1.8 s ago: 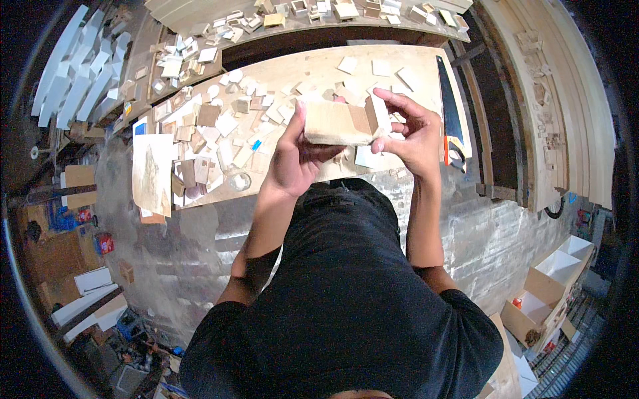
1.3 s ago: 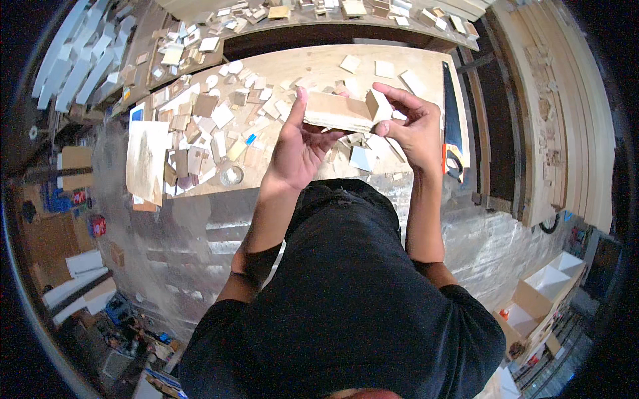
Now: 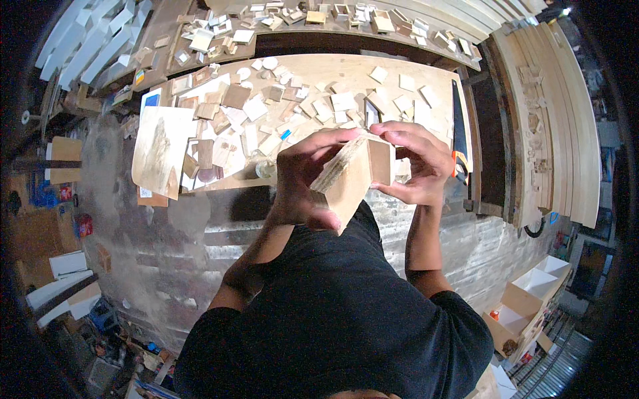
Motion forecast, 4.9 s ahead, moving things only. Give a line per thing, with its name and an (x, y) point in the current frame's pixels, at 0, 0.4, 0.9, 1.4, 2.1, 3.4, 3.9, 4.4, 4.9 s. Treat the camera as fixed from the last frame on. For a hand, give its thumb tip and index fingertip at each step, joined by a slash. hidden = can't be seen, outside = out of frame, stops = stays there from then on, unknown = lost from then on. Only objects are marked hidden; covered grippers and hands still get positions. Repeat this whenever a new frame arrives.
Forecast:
large rectangular plywood block: (342, 182) (350, 175) (360, 184) (331, 176) (336, 149) (271, 205) (238, 206) (246, 196) (252, 192)
small plywood block: (380, 161) (375, 141) (367, 148) (339, 163) (342, 134) (337, 155) hidden hidden hidden
thin glue applicator stick: hidden hidden hidden hidden hidden hidden (315, 151) (274, 158) (276, 161)
left hand: (338, 237)/(349, 128) (360, 227)/(330, 102) (376, 210)/(316, 123) (356, 202)/(312, 128) (348, 164)/(317, 117) (259, 209)/(266, 188) (232, 210)/(235, 200) (239, 194)/(243, 187) (245, 192)/(249, 184)
right hand: (371, 179)/(383, 133) (367, 184)/(373, 125) (366, 239)/(366, 124) (355, 205)/(349, 151) (334, 140)/(342, 121) (339, 160)/(332, 157) (313, 154)/(313, 148) (279, 160)/(280, 158) (284, 162)/(284, 160)

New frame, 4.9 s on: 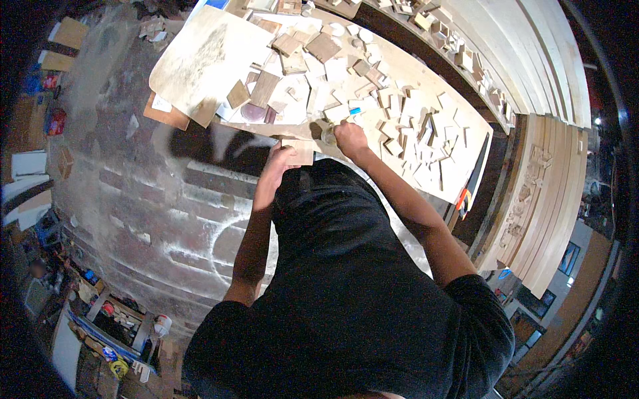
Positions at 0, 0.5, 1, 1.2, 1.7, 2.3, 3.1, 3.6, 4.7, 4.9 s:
large rectangular plywood block: (299, 153) (302, 148) (317, 162) (316, 168) (319, 168) (320, 164) (313, 152) stops
left hand: (292, 149)/(295, 142) (298, 145)/(302, 137) (317, 159)/(319, 129) (316, 166)/(321, 138) (318, 167)/(318, 134) (319, 161)/(321, 127) (312, 158)/(317, 124) (313, 161)/(323, 126) stops
right hand: (341, 135)/(340, 134) (340, 137)/(340, 134) (327, 132)/(334, 132) (324, 129)/(332, 129) (326, 133)/(330, 124) (326, 131)/(327, 126) (327, 127)/(331, 123) (340, 125)/(343, 123) (339, 134)/(342, 131) (347, 127)/(349, 126)

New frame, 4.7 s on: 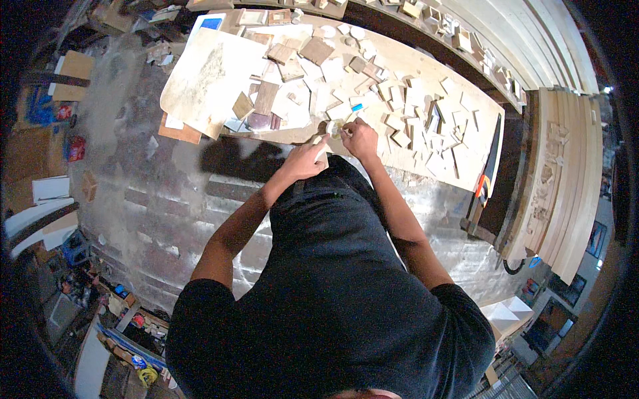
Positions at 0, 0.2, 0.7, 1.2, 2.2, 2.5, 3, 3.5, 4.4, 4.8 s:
large rectangular plywood block: (321, 156) (321, 157) (311, 152) (351, 127) (392, 147) (388, 160) (392, 163) (422, 149) (479, 142) (476, 140)
thin glue applicator stick: (342, 131) (348, 129) (367, 124) (413, 147) (435, 180) (432, 180) (434, 168) (456, 150) (496, 149) (495, 145)
left hand: (320, 163)/(327, 134) (319, 160)/(325, 130) (307, 146)/(305, 124) (337, 123)/(357, 110) (373, 143)/(393, 137) (372, 153)/(395, 127) (383, 153)/(403, 126) (414, 139)/(428, 120) (464, 130)/(481, 123) (469, 129)/(473, 115)
right hand: (344, 132)/(347, 129) (350, 124)/(352, 123) (380, 124)/(379, 120) (424, 155)/(427, 144) (449, 188)/(457, 187) (445, 189)/(449, 179) (448, 183)/(449, 173) (467, 165)/(468, 157) (503, 161)/(503, 157) (502, 157)/(502, 155)

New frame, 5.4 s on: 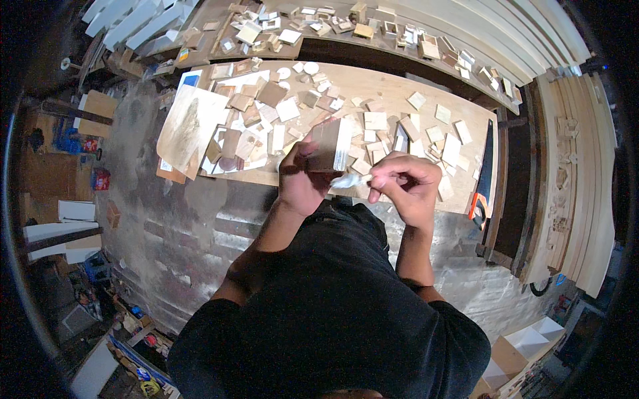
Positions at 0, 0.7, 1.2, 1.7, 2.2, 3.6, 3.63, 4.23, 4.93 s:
large rectangular plywood block: (329, 146) (246, 160) (246, 156) (268, 151) (330, 151) (305, 163) (299, 161) (249, 150) (215, 153)
thin glue applicator stick: (353, 181) (265, 133) (256, 146) (285, 130) (360, 131) (345, 146) (329, 150) (263, 176) (305, 140)
left hand: (301, 134)/(330, 127) (224, 158)/(253, 134) (223, 152)/(252, 129) (250, 145)/(278, 130) (313, 138)/(341, 135) (282, 157)/(315, 133) (277, 157)/(310, 133) (233, 145)/(250, 126) (195, 155)/(209, 144)
right hand: (372, 174)/(371, 166) (279, 147)/(279, 141) (270, 163)/(269, 156) (307, 142)/(306, 138) (379, 148)/(379, 142) (355, 162)/(357, 155) (347, 164)/(349, 158) (277, 176)/(277, 169) (310, 149)/(309, 144)

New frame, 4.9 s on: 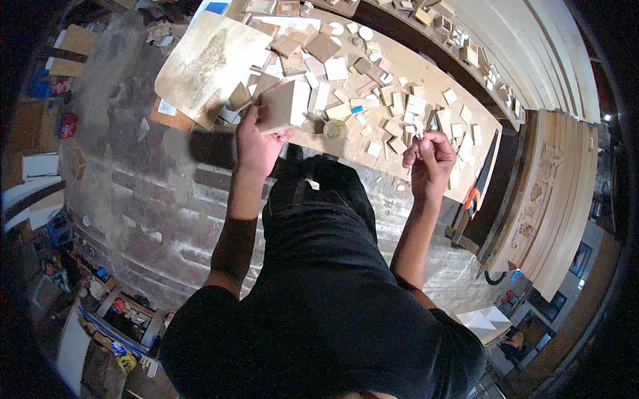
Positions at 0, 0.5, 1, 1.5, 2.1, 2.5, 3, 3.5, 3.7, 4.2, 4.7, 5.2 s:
large rectangular plywood block: (284, 107) (280, 100) (319, 125) (325, 122) (316, 135) (334, 137) (370, 147) (410, 160) (401, 159) (389, 157) (368, 155) (270, 142)
thin glue applicator stick: (419, 129) (431, 122) (371, 133) (362, 133) (349, 123) (369, 124) (410, 144) (428, 158) (439, 155) (411, 184) (389, 155) (343, 133)
left hand: (252, 103)/(275, 92) (249, 97)/(270, 89) (308, 119)/(324, 106) (309, 119)/(329, 100) (299, 131)/(322, 111) (320, 131)/(343, 116) (361, 137)/(378, 124) (397, 149)/(408, 154) (386, 144)/(403, 140) (371, 149)/(390, 146) (354, 145)/(371, 142) (255, 140)/(267, 125)
right hand: (424, 141)/(422, 134) (434, 140)/(431, 134) (384, 142)/(382, 138) (378, 141)/(378, 137) (368, 125)/(366, 120) (383, 132)/(383, 128) (422, 157)/(423, 151) (439, 167)/(441, 162) (446, 165)/(447, 160) (426, 186)/(426, 180) (402, 161)/(403, 157) (348, 134)/(351, 135)

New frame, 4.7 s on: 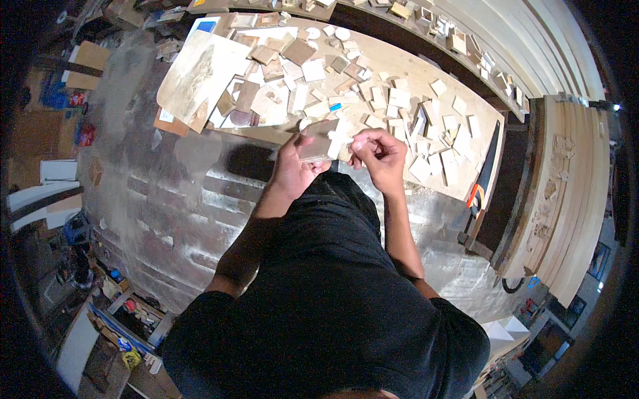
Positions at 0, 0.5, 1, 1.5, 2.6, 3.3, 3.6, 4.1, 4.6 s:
large rectangular plywood block: (321, 141) (240, 137) (238, 124) (279, 128) (392, 128) (324, 139) (305, 139) (282, 132) (351, 127)
small plywood block: hidden hidden hidden (380, 130) (443, 138) (379, 158) (382, 153) (401, 162) (419, 150)
thin glue applicator stick: (341, 139) (321, 130) (318, 129) hidden hidden hidden hidden hidden hidden
left hand: (305, 131)/(324, 127) (226, 136)/(238, 123) (228, 139)/(238, 112) (287, 149)/(275, 111) (410, 163)/(387, 92) (337, 177)/(330, 103) (314, 176)/(312, 103) (294, 164)/(283, 103) (364, 161)/(345, 86)
right hand: (356, 144)/(357, 139) (325, 131)/(329, 131) (315, 132)/(322, 129) (376, 136)/(382, 126) (437, 153)/(447, 125) (382, 165)/(391, 147) (369, 177)/(392, 129) (384, 170)/(412, 156) (406, 166)/(433, 138)

